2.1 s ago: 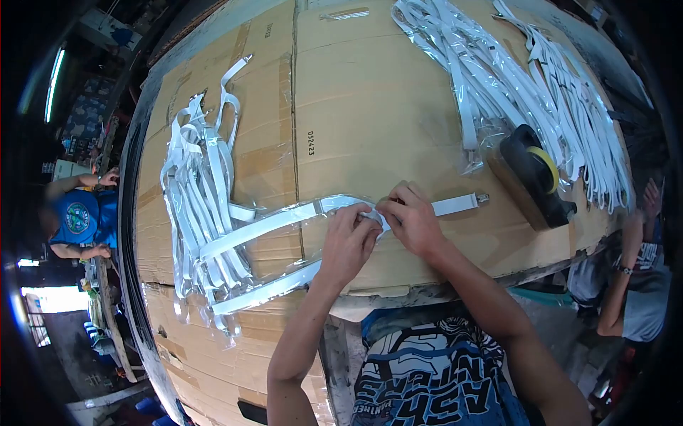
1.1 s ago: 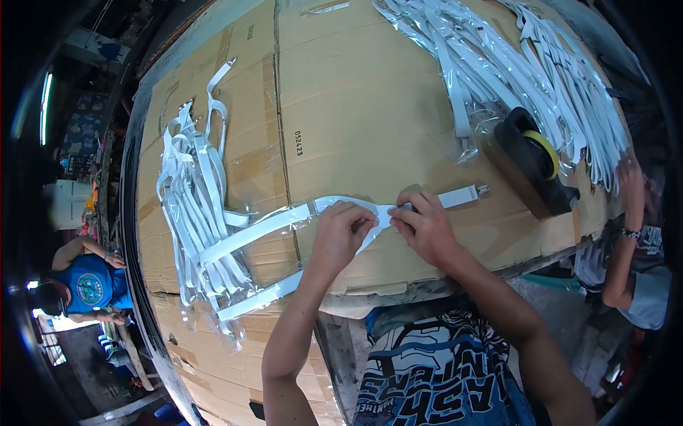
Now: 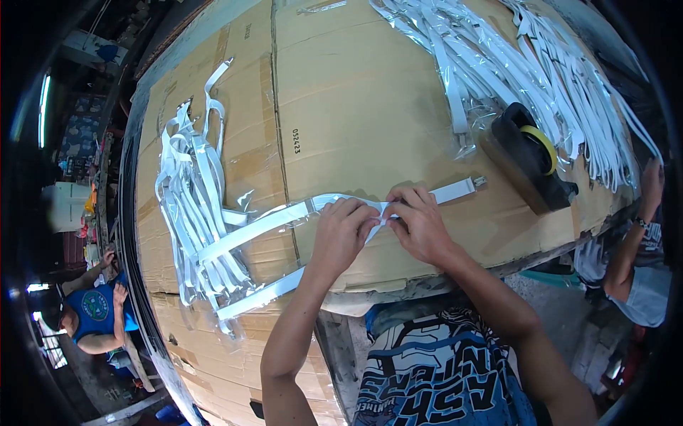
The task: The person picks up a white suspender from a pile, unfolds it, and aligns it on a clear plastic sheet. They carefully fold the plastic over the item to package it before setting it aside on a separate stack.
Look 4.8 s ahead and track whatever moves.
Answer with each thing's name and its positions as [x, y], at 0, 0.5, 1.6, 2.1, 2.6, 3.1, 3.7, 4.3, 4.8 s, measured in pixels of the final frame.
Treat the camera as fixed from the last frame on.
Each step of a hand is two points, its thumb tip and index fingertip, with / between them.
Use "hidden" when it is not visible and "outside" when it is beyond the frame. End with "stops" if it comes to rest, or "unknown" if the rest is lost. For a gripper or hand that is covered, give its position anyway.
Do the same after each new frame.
white Y-shaped suspender in clear plastic sleeves: [381, 213] [385, 212] [379, 212] [380, 214] [376, 216] [368, 211] [344, 201] hidden hidden
left hand: [375, 224]/[375, 214] [374, 224]/[375, 220] [367, 204]/[367, 194] [370, 204]/[373, 200] [366, 224]/[364, 213] [358, 218]/[353, 191] [343, 219]/[340, 206] unknown
right hand: [393, 223]/[390, 217] [399, 220]/[394, 214] [384, 228]/[386, 225] [389, 226]/[390, 222] [386, 227]/[386, 221] [402, 225]/[406, 219] [346, 248]/[339, 233] [282, 357]/[265, 329] [425, 390]/[408, 361]

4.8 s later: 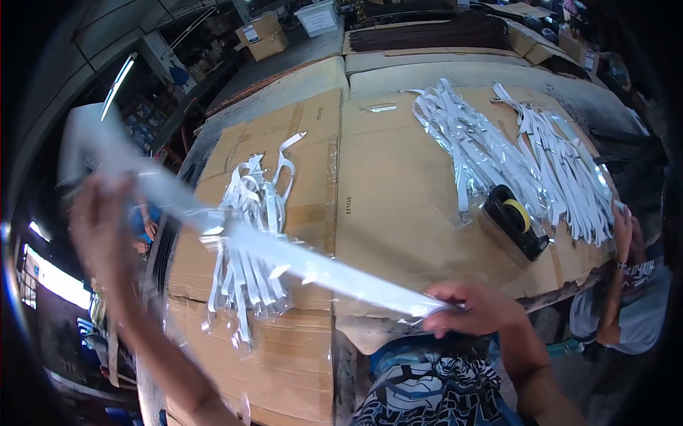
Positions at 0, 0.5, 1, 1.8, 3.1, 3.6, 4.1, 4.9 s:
white Y-shaped suspender in clear plastic sleeves: [144, 176] [372, 201] [370, 197] [374, 208] [387, 222] stops
left hand: [122, 182]/[109, 170] [373, 205]/[362, 196] [338, 312]/[313, 291] [328, 328]/[313, 310] [383, 224]/[383, 220] [384, 222]/[383, 218] [391, 226]/[382, 225] [391, 226]/[387, 226]
right hand: [426, 325]/[415, 309] [494, 295]/[501, 283] [441, 256]/[444, 240] [374, 207]/[378, 201] [395, 225]/[394, 222] stops

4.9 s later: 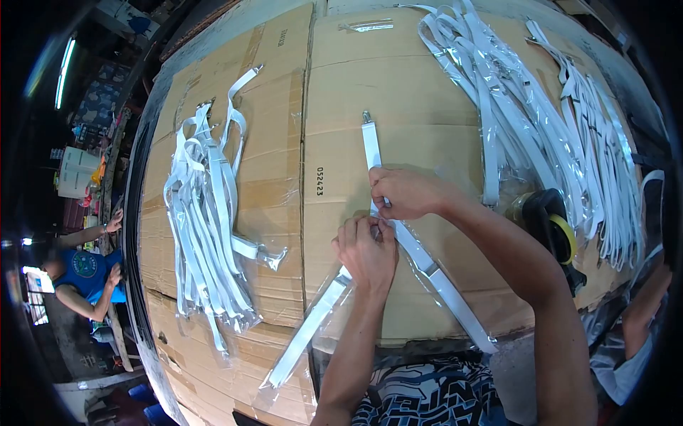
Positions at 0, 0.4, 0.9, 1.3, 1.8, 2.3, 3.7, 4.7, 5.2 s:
left hand: [383, 225]/[376, 224] [385, 224]/[376, 222] [384, 226]/[373, 227] [384, 225]/[376, 224] [384, 227]/[379, 222] [383, 228]/[379, 220] [374, 232]/[370, 221] [369, 224]/[370, 215] [376, 230]/[373, 224]

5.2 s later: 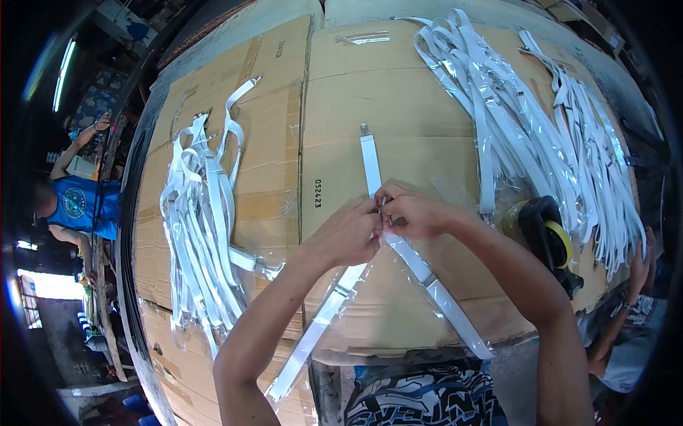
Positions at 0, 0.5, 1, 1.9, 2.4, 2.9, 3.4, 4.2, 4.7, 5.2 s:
right hand: [393, 232]/[389, 230] [394, 235]/[392, 233] [390, 233]/[386, 231] [385, 229]/[383, 226] [389, 215]/[385, 214] [386, 232]/[384, 227] [382, 229]/[386, 224] [383, 229]/[385, 225] [381, 228]/[383, 222] [392, 202]/[393, 200]

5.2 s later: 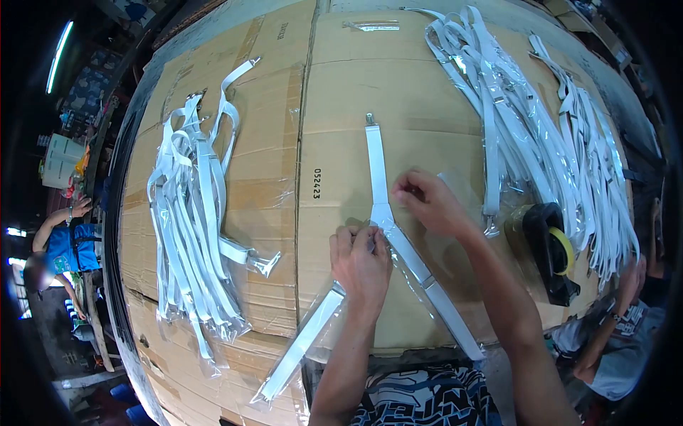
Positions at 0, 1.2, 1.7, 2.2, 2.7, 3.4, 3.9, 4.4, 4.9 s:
small piece of clear tape: hidden hidden hidden hidden hidden [567, 280] [580, 300] [568, 297] [511, 332]
left hand: [377, 234]/[374, 232] [383, 250]/[380, 229] [383, 253]/[379, 232] stops
right hand: [397, 197]/[398, 196] [407, 238]/[387, 222] [477, 276]/[471, 260] [582, 284]/[581, 279] [577, 280]/[571, 283] [568, 286]/[564, 285] [578, 309]/[575, 318] [567, 302]/[565, 308] [510, 332]/[507, 331]

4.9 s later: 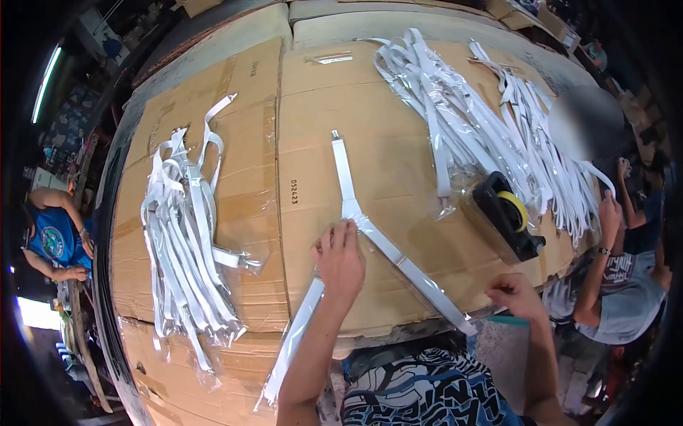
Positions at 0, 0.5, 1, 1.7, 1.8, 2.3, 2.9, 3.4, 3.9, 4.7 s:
white Y-shaped suspender in clear plastic sleeves: [351, 212] [351, 213] [350, 213] [350, 213] [350, 209] [351, 212] [352, 211] [352, 213] [355, 219] [374, 176]
small piece of clear tape: [489, 292] [355, 206] [347, 211] [349, 218] hidden hidden hidden hidden hidden hidden
left hand: [352, 240]/[351, 223] [353, 243]/[350, 222] [351, 252]/[350, 222] [349, 245]/[346, 220] [350, 239]/[344, 215] [348, 239]/[338, 222] [349, 221]/[339, 214] [337, 223]/[330, 211] [313, 330]/[299, 310] [307, 331]/[287, 312]
right hand: [488, 292]/[485, 292] [359, 217]/[351, 198] [351, 216]/[346, 201] [350, 217]/[360, 200] [350, 217]/[362, 200] [357, 215]/[365, 209] [358, 221]/[366, 211] [363, 216]/[366, 211] [441, 290]/[449, 274] [461, 304]/[473, 274]

